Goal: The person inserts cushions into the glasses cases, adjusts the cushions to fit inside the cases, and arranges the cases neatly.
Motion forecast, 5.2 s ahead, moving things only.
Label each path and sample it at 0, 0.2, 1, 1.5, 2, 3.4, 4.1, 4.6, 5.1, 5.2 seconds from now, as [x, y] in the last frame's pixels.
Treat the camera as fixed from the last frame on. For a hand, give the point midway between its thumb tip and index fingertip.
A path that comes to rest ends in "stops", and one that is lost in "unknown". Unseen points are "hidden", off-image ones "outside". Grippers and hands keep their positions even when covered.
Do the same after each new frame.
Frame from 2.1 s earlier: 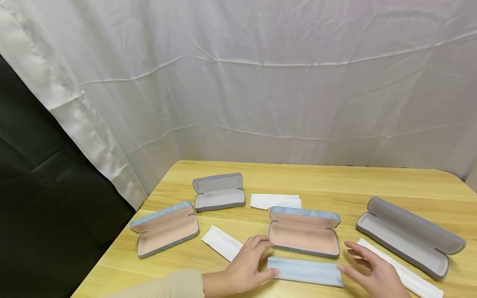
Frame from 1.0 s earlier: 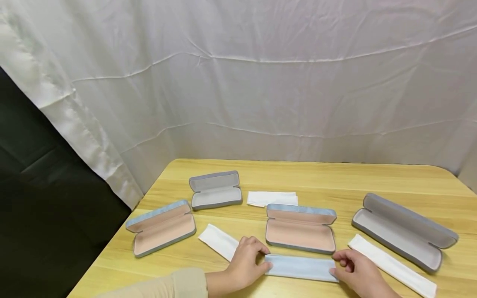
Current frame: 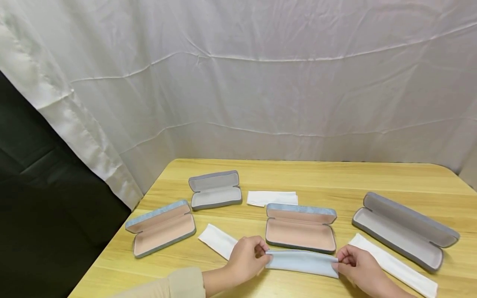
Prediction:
light blue folded cloth: [302, 263] [302, 260] [300, 239] stops
left hand: [272, 256] [273, 252] [271, 230] [272, 226] [273, 226] [275, 216] unknown
right hand: [336, 264] [337, 261] [332, 242] [331, 234] [330, 234] [324, 224] [315, 231] stops

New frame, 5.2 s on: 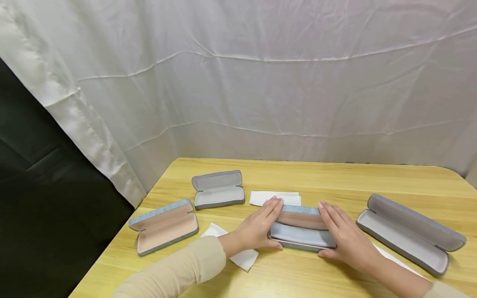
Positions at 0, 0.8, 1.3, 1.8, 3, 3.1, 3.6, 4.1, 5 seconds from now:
right hand: [319, 232] [320, 234] [319, 234] [319, 233] [313, 218] [311, 217] [310, 217] [310, 222] [310, 232]

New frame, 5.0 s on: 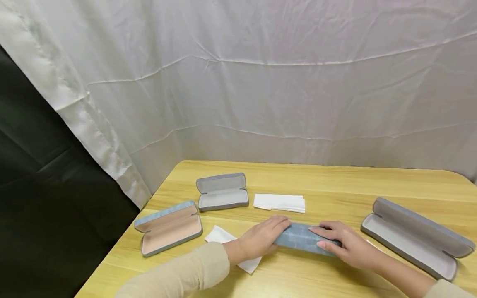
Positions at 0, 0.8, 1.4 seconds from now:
left hand: [288, 235] [294, 244] [293, 238]
right hand: [314, 235] [317, 249] [317, 245]

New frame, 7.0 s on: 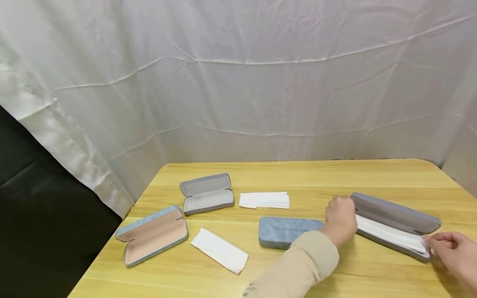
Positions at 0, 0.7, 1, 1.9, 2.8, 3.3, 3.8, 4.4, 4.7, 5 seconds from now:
left hand: [350, 214] [369, 215] [368, 216] [368, 216] [368, 218] [368, 217] [367, 219] stops
right hand: [432, 237] [405, 219] [396, 225] [399, 227] [400, 229] [398, 230] stops

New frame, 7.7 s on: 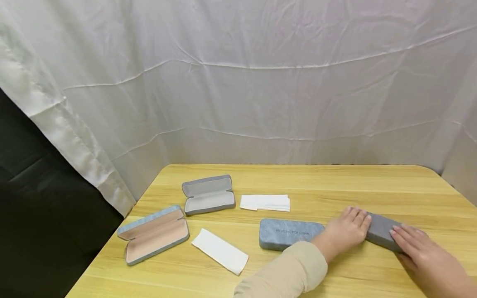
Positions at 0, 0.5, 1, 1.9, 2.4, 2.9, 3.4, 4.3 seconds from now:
left hand: [368, 222] [375, 234] [378, 247] [323, 253] [278, 251] [242, 253] [218, 244] [212, 233]
right hand: [393, 241] [391, 246] [375, 242] [328, 259] [299, 261] [276, 261] [250, 258] [234, 252]

